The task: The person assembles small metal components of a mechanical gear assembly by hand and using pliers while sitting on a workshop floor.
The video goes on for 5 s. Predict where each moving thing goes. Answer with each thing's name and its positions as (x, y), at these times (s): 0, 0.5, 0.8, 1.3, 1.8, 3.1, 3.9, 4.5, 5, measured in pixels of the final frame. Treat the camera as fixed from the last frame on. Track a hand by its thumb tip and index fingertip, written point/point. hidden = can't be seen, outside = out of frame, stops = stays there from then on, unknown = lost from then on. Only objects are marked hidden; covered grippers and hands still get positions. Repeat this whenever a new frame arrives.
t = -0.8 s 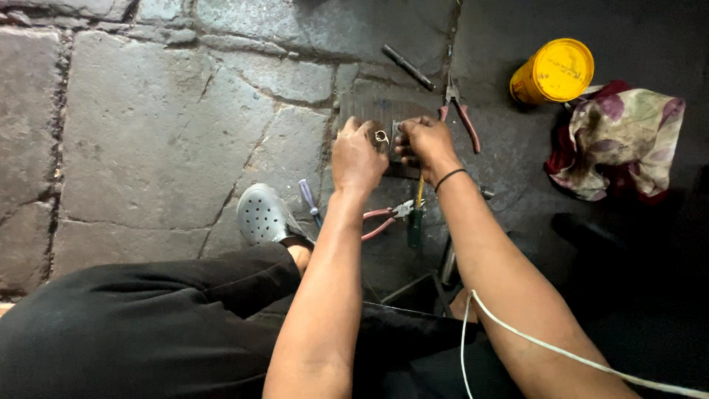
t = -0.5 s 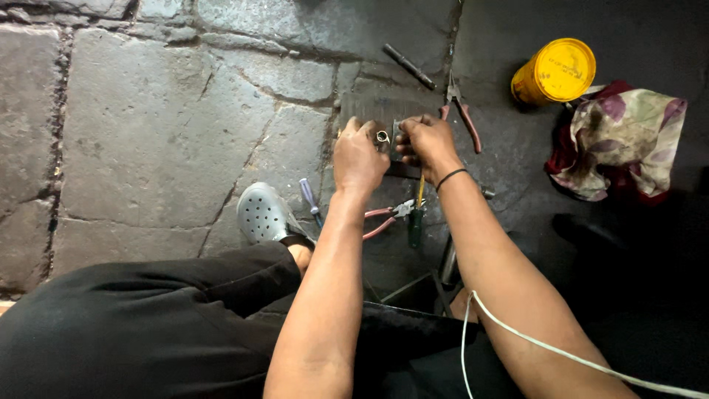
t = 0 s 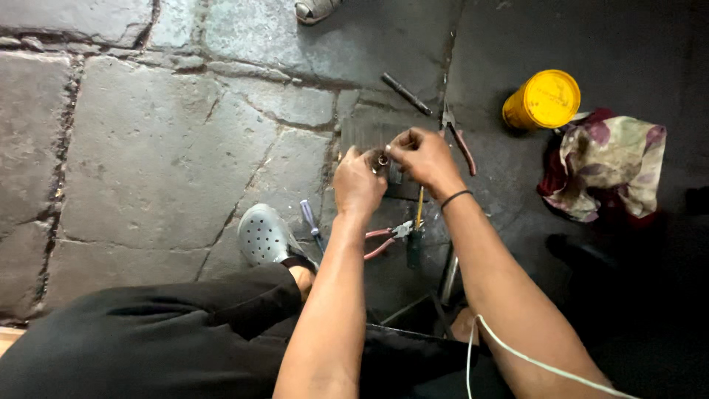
left hand: (382, 169)/(381, 153) (382, 169)/(381, 154) (383, 171)/(382, 157) (384, 173)/(381, 157) (384, 173)/(380, 157) (381, 170)/(377, 160) (376, 159)/(365, 158) (375, 161)/(388, 161) (370, 158)/(388, 157)
right hand: (390, 150)/(396, 151) (385, 161)/(397, 162) (385, 162)/(395, 163) (384, 164)/(395, 165) (384, 162)/(393, 162) (382, 162)/(391, 161) (383, 164)/(393, 163) (388, 168)/(389, 170) (387, 169)/(388, 169)

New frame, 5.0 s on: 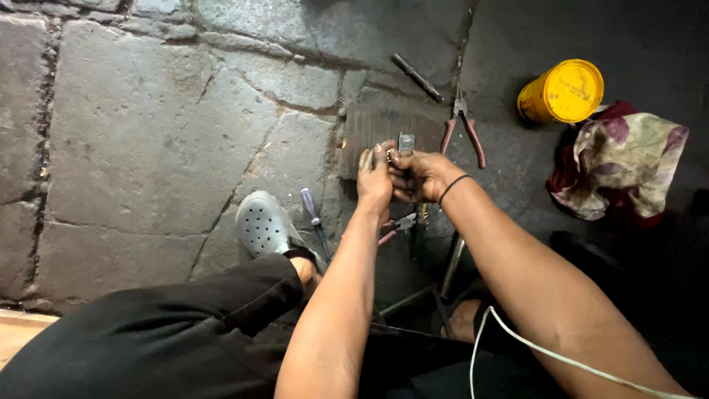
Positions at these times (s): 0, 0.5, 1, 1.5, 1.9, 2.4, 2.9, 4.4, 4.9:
small dark metal shaft part: hidden hidden hidden hidden hidden (411, 150) (447, 152) (492, 67) (514, 85)
left hand: (377, 147)/(395, 146) (377, 144)/(395, 144) (380, 137)/(393, 137) (370, 139)/(383, 143) (371, 149)/(380, 147) (357, 147)/(367, 154) (358, 153)/(351, 143) (484, 194)/(423, 128) (325, 396)/(118, 376)
right hand: (393, 158)/(394, 158) (392, 154)/(391, 155) (390, 144)/(392, 141) (388, 149)/(381, 146) (387, 144)/(382, 144) (405, 138)/(396, 137) (441, 123)/(441, 153) (503, 50)/(493, 58) (532, 66)/(525, 76)

